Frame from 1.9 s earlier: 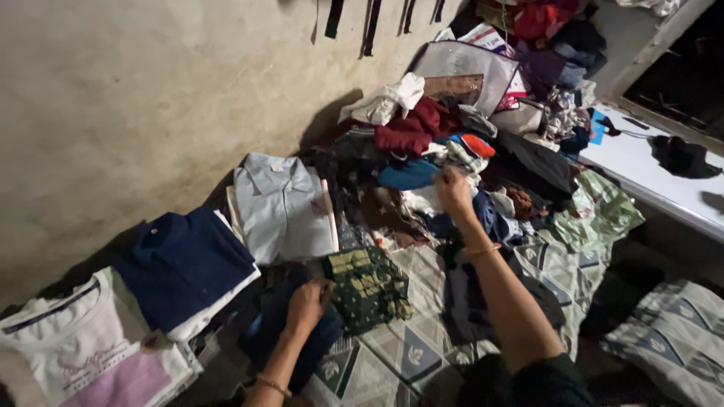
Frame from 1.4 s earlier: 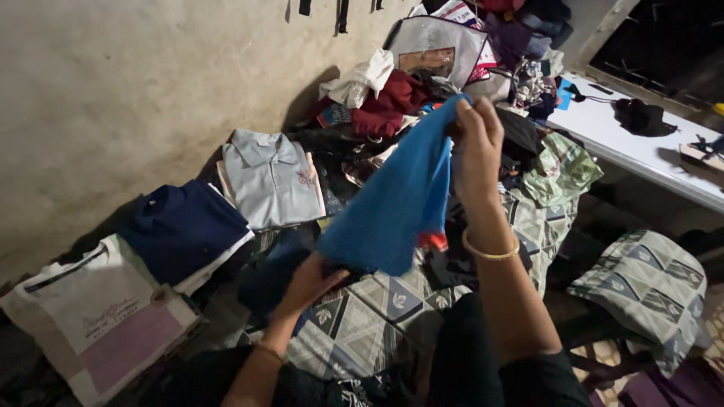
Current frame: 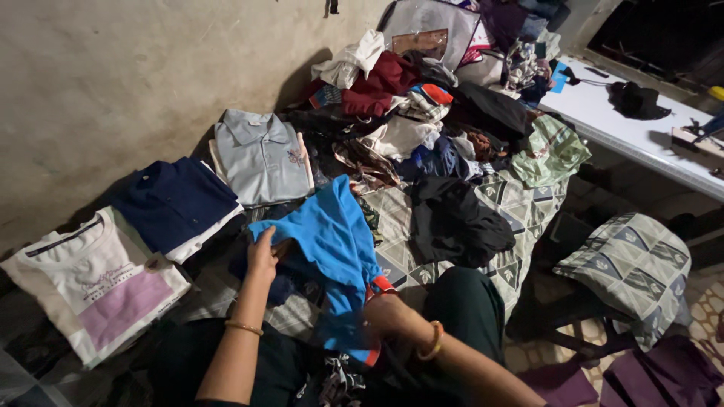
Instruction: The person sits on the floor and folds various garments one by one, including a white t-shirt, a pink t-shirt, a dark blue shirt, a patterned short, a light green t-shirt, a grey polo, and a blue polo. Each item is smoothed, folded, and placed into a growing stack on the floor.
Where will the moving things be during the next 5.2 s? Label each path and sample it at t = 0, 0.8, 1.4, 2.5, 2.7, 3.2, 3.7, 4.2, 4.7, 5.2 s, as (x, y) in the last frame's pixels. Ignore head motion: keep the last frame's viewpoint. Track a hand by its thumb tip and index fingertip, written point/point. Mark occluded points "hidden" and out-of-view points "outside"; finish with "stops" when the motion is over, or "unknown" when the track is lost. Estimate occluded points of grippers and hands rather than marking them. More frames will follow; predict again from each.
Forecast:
blue polo shirt with orange trim: (334, 249) (286, 220) (289, 206) (324, 266) (330, 256) (319, 263) (324, 271) (334, 252) (332, 258) (327, 258)
blue polo shirt with orange collar and badge: (432, 94) (432, 94) (432, 94) (432, 94) (432, 94) (432, 94) (432, 94) (425, 109) (430, 39) (378, 66)
white plaid garment: (421, 109) (421, 109) (421, 109) (421, 109) (423, 104) outside (463, 87) (438, 168) stops
left hand: (274, 227)/(274, 228) (174, 148)/(171, 144) outside (319, 244)/(313, 240) (317, 244)/(311, 246) (318, 240)/(312, 248) (322, 241)/(316, 243) (323, 242)/(318, 251) (328, 234)/(321, 242) (325, 233)/(319, 240)
right hand: (361, 326)/(361, 318) (418, 226)/(409, 211) (557, 151)/(544, 131) (414, 135)/(419, 133) (421, 114)/(423, 119) outside (486, 22)/(490, 21) (433, 124)/(443, 118) outside (413, 18)/(412, 0)

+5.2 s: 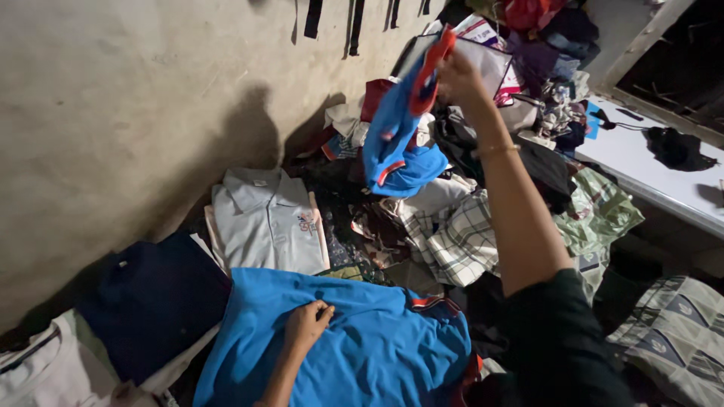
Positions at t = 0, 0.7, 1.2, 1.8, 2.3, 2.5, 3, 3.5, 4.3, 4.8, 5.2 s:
blue polo shirt with orange trim: (337, 339) (339, 325) (338, 349) (326, 361) (323, 366) (332, 360) (340, 326) (340, 355) (328, 335) (334, 338) (345, 351)
blue polo shirt with orange collar and badge: (402, 130) (416, 177) stops
left hand: (334, 308)/(328, 315) (329, 310)/(324, 321) (334, 305)/(326, 309) (241, 309)/(237, 305) (261, 286)/(261, 279) (272, 279)/(271, 258) (268, 235)/(253, 228) (256, 325)/(263, 303) outside/(239, 391) (242, 384)/(236, 372) outside/(234, 398)
right hand: (441, 73)/(440, 53) (450, 163)/(452, 151) (497, 126)/(506, 124) (424, 312)/(433, 305) (415, 302)/(411, 292) (423, 284)/(420, 282) (447, 234)/(439, 223) (426, 332)/(427, 324) (425, 356)/(447, 356) (401, 382)/(411, 376) (484, 354)/(490, 342)

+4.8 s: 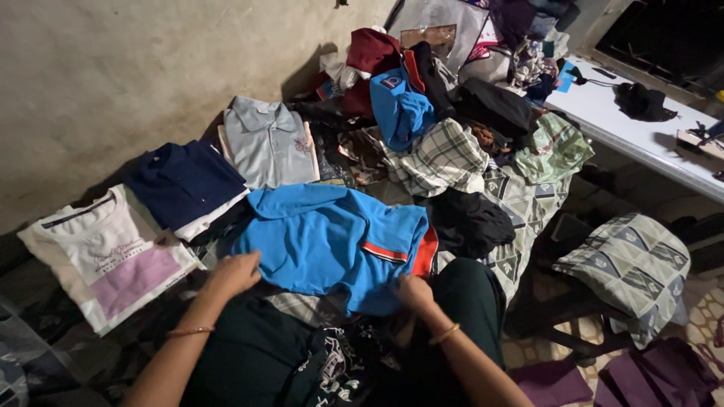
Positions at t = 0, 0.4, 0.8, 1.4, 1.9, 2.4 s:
blue polo shirt with orange trim: (334, 243) (343, 243) (345, 264) (345, 268) stops
left hand: (258, 271)/(253, 262) (254, 275)/(254, 269) (275, 265)/(267, 256) (269, 214)/(272, 212) (289, 226)/(276, 224) (284, 223)/(277, 214)
right hand: (389, 282)/(398, 280) (457, 254)/(463, 247) (435, 242)/(451, 238) (417, 232)/(417, 227) (424, 218)/(433, 218) (430, 214)/(440, 207)

